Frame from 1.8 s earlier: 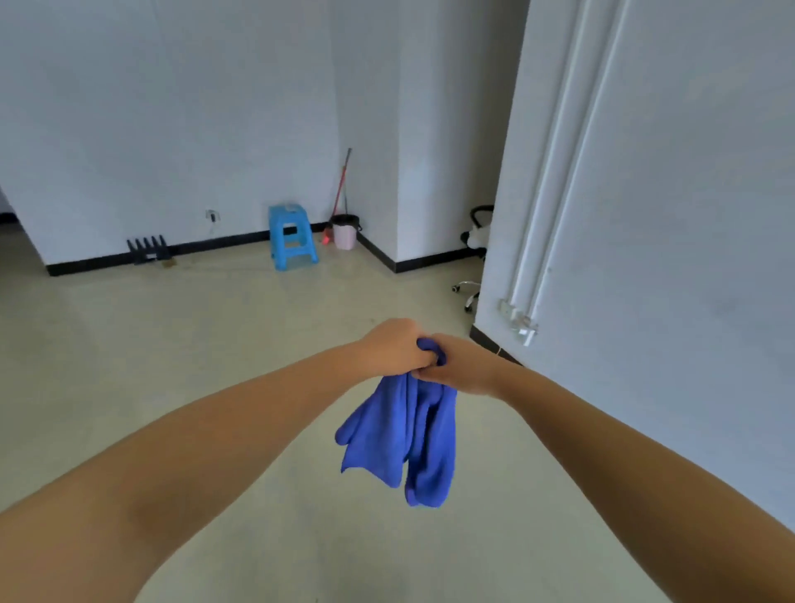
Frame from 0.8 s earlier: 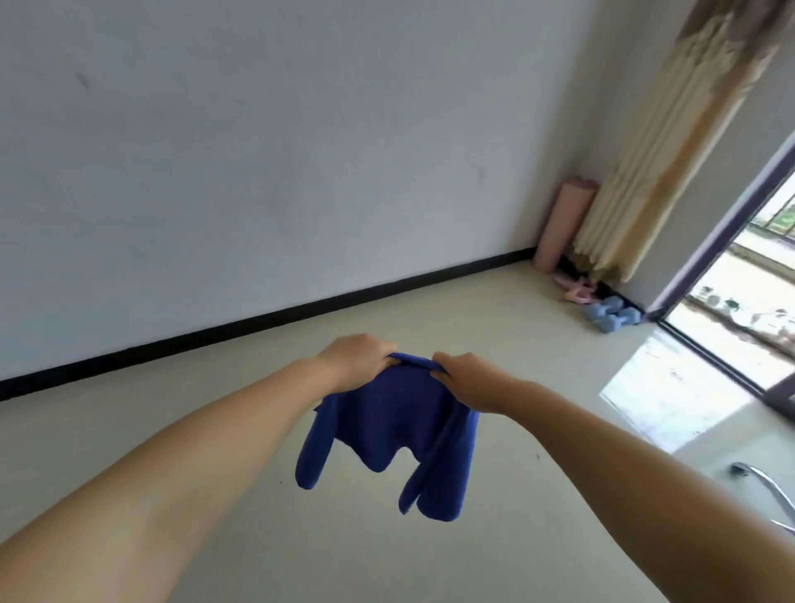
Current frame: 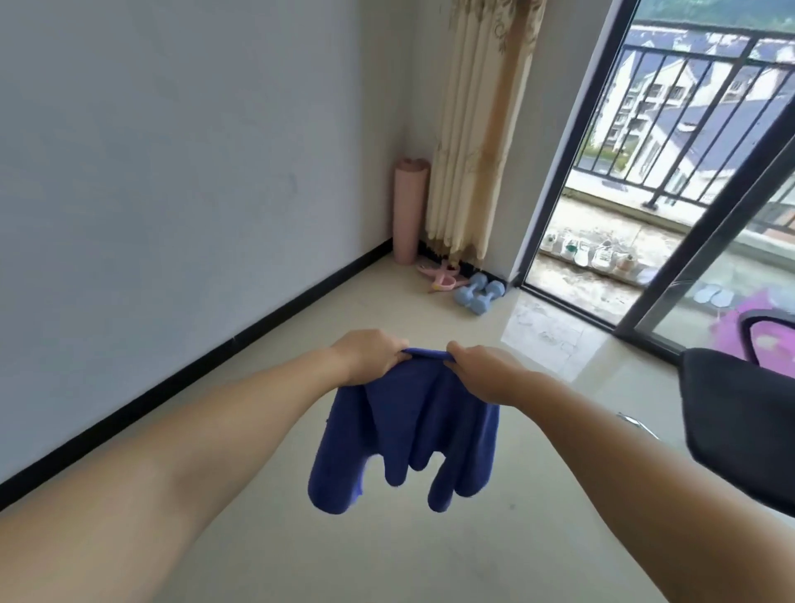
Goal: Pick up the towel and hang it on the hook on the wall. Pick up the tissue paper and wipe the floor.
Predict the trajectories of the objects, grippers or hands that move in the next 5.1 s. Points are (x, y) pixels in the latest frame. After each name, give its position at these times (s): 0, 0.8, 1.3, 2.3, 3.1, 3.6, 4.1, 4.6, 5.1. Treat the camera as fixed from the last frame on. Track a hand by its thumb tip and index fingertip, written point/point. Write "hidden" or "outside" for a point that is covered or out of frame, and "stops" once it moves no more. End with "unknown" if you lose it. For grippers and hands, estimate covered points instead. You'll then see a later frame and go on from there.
blue towel: (407, 420) (436, 187) (359, 75) outside outside (285, 6) (285, 6) hidden hidden
left hand: (407, 350)/(395, 361) (414, 138)/(410, 148) (355, 8)/(345, 13) outside outside (309, 89)/(299, 83) (360, 198)/(345, 194) (425, 250)/(411, 255) (476, 329)/(474, 346)
right hand: (446, 356)/(457, 362) (427, 148)/(429, 148) (370, 11)/(367, 5) outside outside (333, 105)/(322, 98) (364, 176)/(350, 176) (394, 231)/(376, 235) (424, 303)/(408, 317)

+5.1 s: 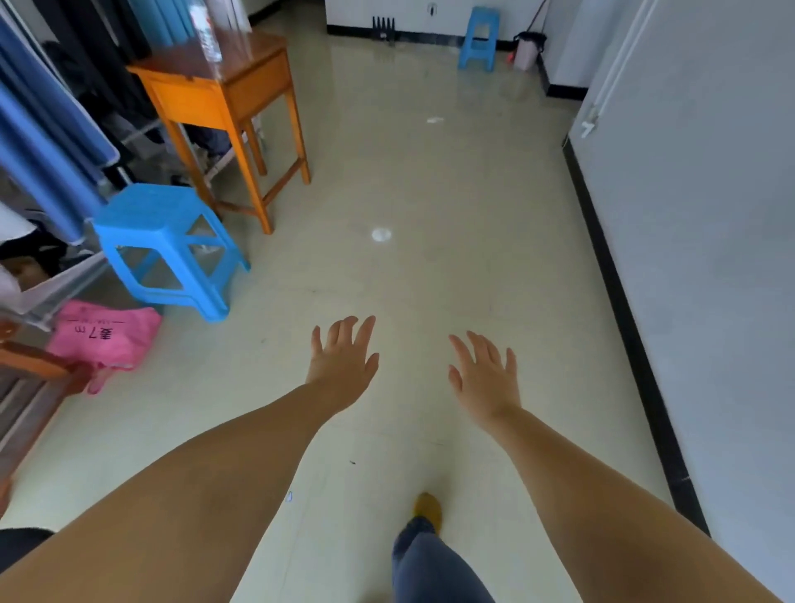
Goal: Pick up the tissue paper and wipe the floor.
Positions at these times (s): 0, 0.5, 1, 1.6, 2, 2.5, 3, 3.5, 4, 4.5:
left hand: (374, 348)/(367, 309) (402, 199)/(395, 175) (391, 111)/(387, 92) (410, 64)/(407, 50) (403, 47)/(400, 37) (414, 33)/(413, 27) (442, 18)/(442, 11) outside outside outside
right hand: (452, 362)/(454, 331) (459, 215)/(459, 198) (438, 121)/(442, 110) (443, 72)/(445, 66) (434, 47)/(434, 43) (441, 25)/(444, 22) (470, 10)/(473, 8) outside outside outside

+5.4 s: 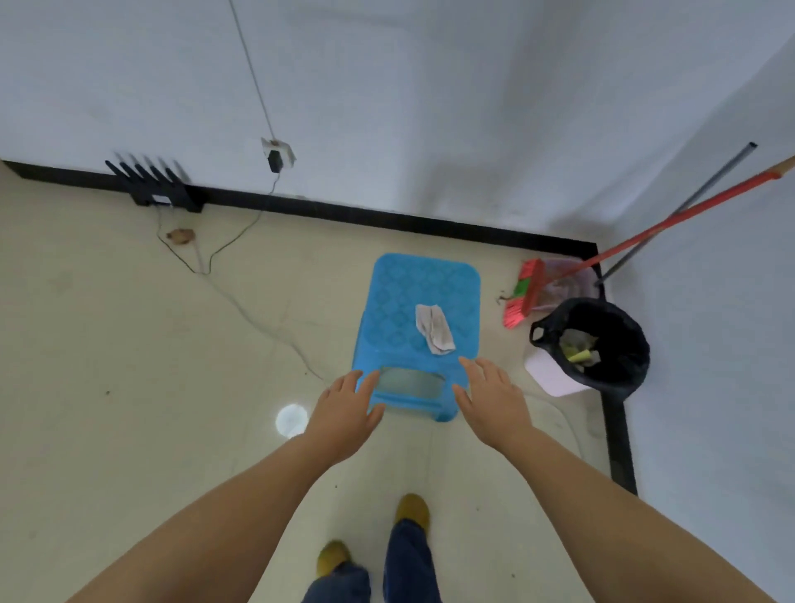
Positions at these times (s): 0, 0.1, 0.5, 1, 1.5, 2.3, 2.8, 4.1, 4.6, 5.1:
white tissue paper: (435, 328) (435, 328) (426, 319) (426, 306) (308, 293) outside hidden hidden hidden hidden
left hand: (381, 398)/(375, 364) (391, 385)/(385, 355) (398, 351)/(393, 335) (390, 348)/(387, 328) (244, 331)/(235, 318) unknown
right hand: (456, 382)/(465, 353) (448, 368)/(455, 342) (418, 335)/(426, 312) (434, 309)/(435, 307) (321, 288)/(314, 286) outside unknown

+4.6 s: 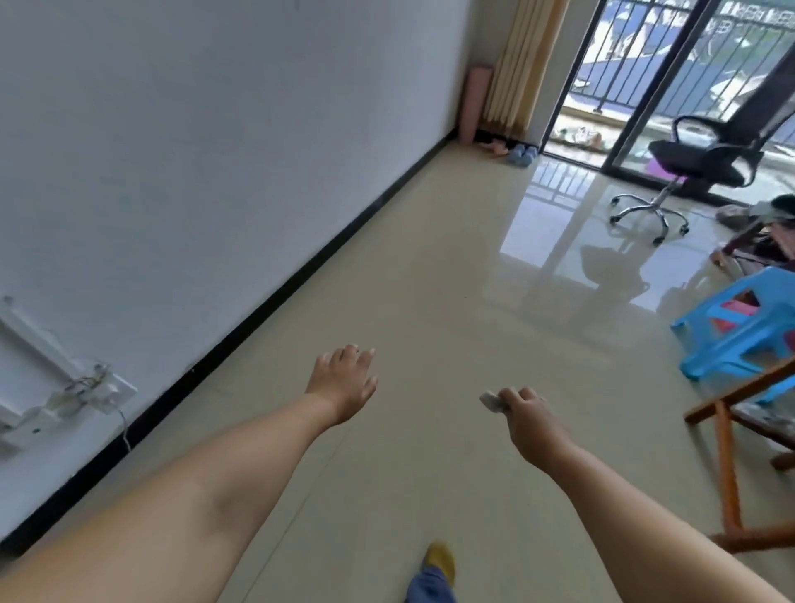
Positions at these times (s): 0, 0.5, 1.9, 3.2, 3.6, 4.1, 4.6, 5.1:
white tissue paper: (493, 402) (403, 264) (314, 306) (296, 307) (332, 283) (323, 313) (322, 338) (344, 288)
left hand: (375, 375)/(369, 347) (343, 271)/(332, 262) (315, 330)/(302, 330) (317, 337)/(304, 339) (318, 336)/(306, 337) (299, 342)/(287, 346) stops
right hand: (513, 405)/(501, 397) (417, 260)/(407, 258) (321, 313)/(311, 309) (298, 314)/(290, 308) (333, 293)/(328, 284) (331, 318)/(321, 317) (333, 345)/(318, 342) (337, 297)/(336, 289)

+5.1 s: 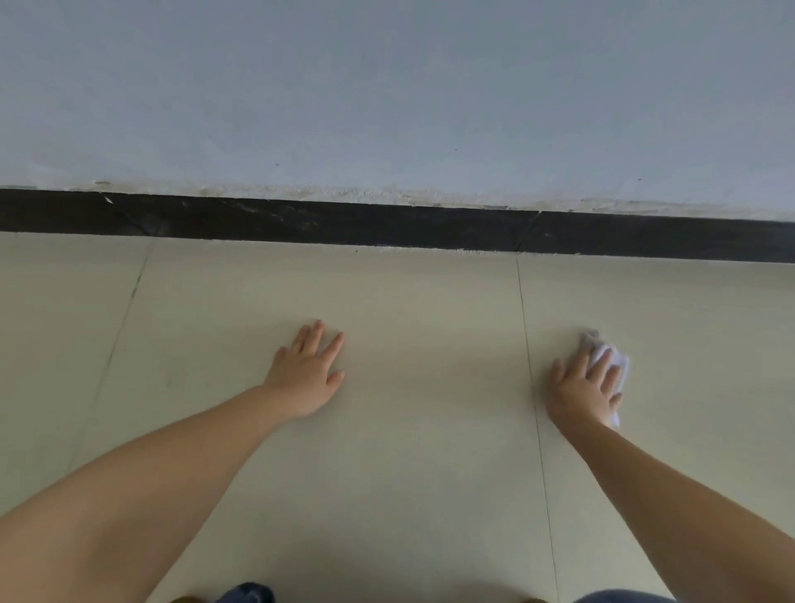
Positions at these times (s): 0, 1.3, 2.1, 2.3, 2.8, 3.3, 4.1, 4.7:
white tissue paper: (605, 366) (326, 334) (220, 267) (154, 368) (182, 264) (128, 287) outside outside
left hand: (341, 365)/(340, 328) (241, 389)/(239, 354) (87, 355)/(97, 332) (79, 356)/(100, 337) (63, 357)/(80, 326) (79, 427)/(73, 392) (120, 436)/(107, 410) (121, 436)/(105, 408)
right hand: (559, 362)/(585, 341) (336, 367)/(320, 346) (213, 296)/(208, 266) (151, 412)/(140, 382) (170, 297)/(165, 265) (148, 312)/(122, 291) outside outside

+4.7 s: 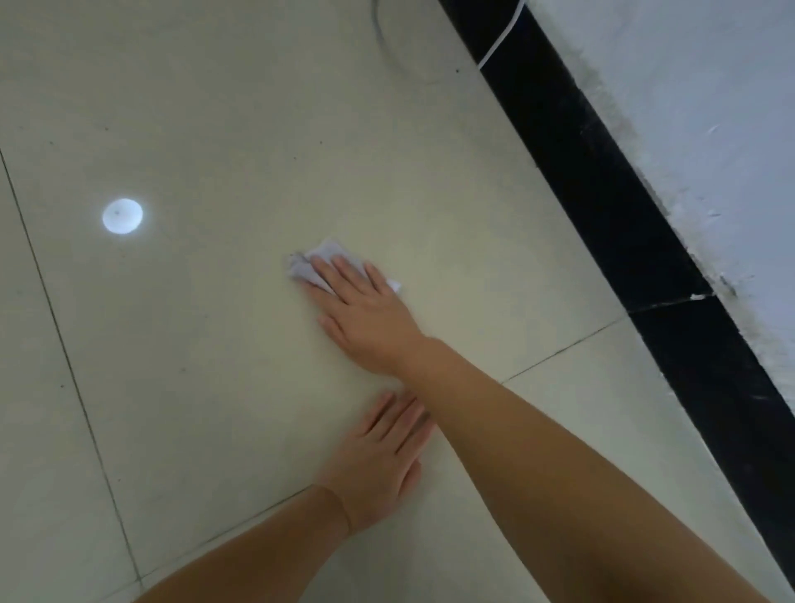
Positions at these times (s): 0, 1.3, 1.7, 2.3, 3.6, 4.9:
white tissue paper: (329, 267) (368, 513) (549, 454) outside outside outside
left hand: (417, 456)/(429, 412) (469, 360)/(482, 325) (502, 351)/(532, 326) (585, 509)/(588, 476) (575, 519)/(576, 465) outside
right hand: (324, 318)/(306, 277) (370, 573)/(353, 531) (502, 483)/(524, 438) outside outside outside

